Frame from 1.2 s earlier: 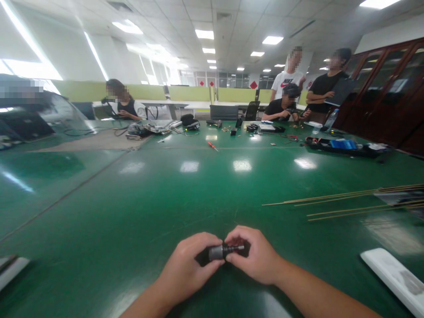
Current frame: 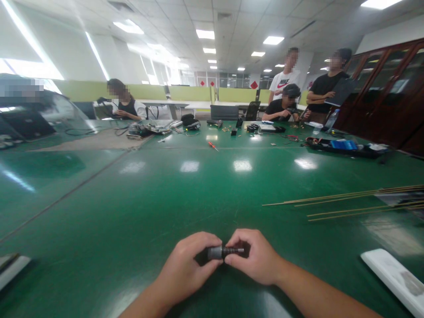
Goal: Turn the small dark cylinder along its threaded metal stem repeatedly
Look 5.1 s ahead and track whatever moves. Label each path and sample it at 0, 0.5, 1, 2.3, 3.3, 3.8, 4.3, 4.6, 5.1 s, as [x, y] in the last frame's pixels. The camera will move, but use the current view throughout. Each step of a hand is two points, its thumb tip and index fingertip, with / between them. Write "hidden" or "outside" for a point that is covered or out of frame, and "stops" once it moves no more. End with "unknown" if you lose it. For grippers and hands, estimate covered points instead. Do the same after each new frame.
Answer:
right hand: [227, 260]/[228, 256] [228, 259]/[229, 257] [228, 259]/[230, 255] [229, 258]/[231, 255] [231, 256]/[233, 254] [232, 254]/[235, 254] stops

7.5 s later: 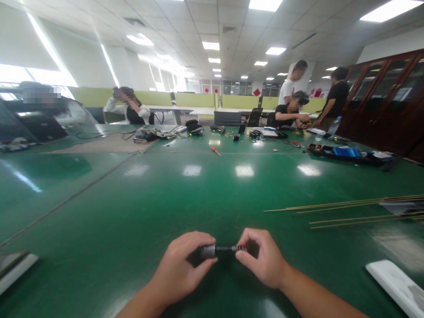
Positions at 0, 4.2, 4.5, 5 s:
dark metal cylinder with threaded stem: hidden hidden [226, 231] [227, 248]
right hand: [238, 254]/[242, 256] [231, 260]/[228, 254] [237, 247]/[236, 226] [236, 255]/[232, 241]

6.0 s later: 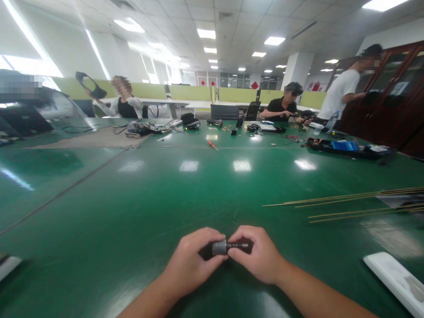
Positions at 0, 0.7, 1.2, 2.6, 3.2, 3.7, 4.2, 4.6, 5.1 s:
left hand: [222, 254]/[225, 243] [224, 256]/[225, 244] [222, 255]/[224, 242] [220, 254]/[223, 242] [220, 254]/[222, 241] [219, 252]/[221, 239] [218, 251]/[220, 239] stops

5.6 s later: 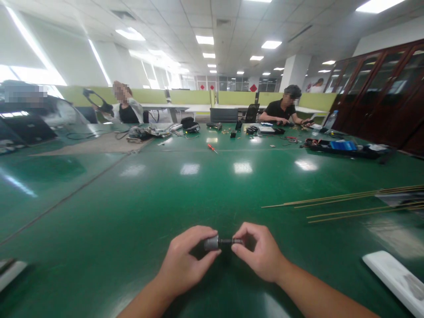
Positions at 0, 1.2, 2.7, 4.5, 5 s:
right hand: [235, 246]/[237, 247] [236, 244]/[238, 244] [236, 224]/[237, 228] [229, 269]/[220, 263] [229, 272]/[220, 264]

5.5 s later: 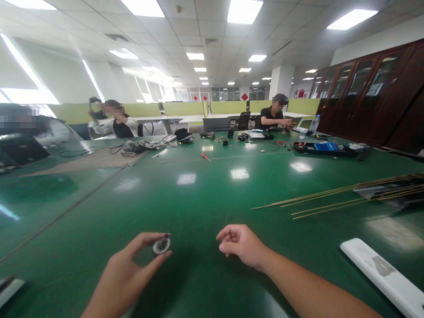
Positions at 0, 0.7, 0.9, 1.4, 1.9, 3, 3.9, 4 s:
dark metal cylinder with threaded stem: [162, 245] [212, 247] [212, 248] [213, 251] [212, 251] stops
left hand: [168, 254]/[162, 239] [207, 255]/[209, 240] [208, 256]/[209, 246] [210, 259]/[212, 250] [208, 258]/[210, 249] stops
right hand: [218, 251]/[218, 241] [225, 255]/[219, 241] [222, 257]/[218, 245] [219, 258]/[217, 251] [219, 257]/[218, 252] stops

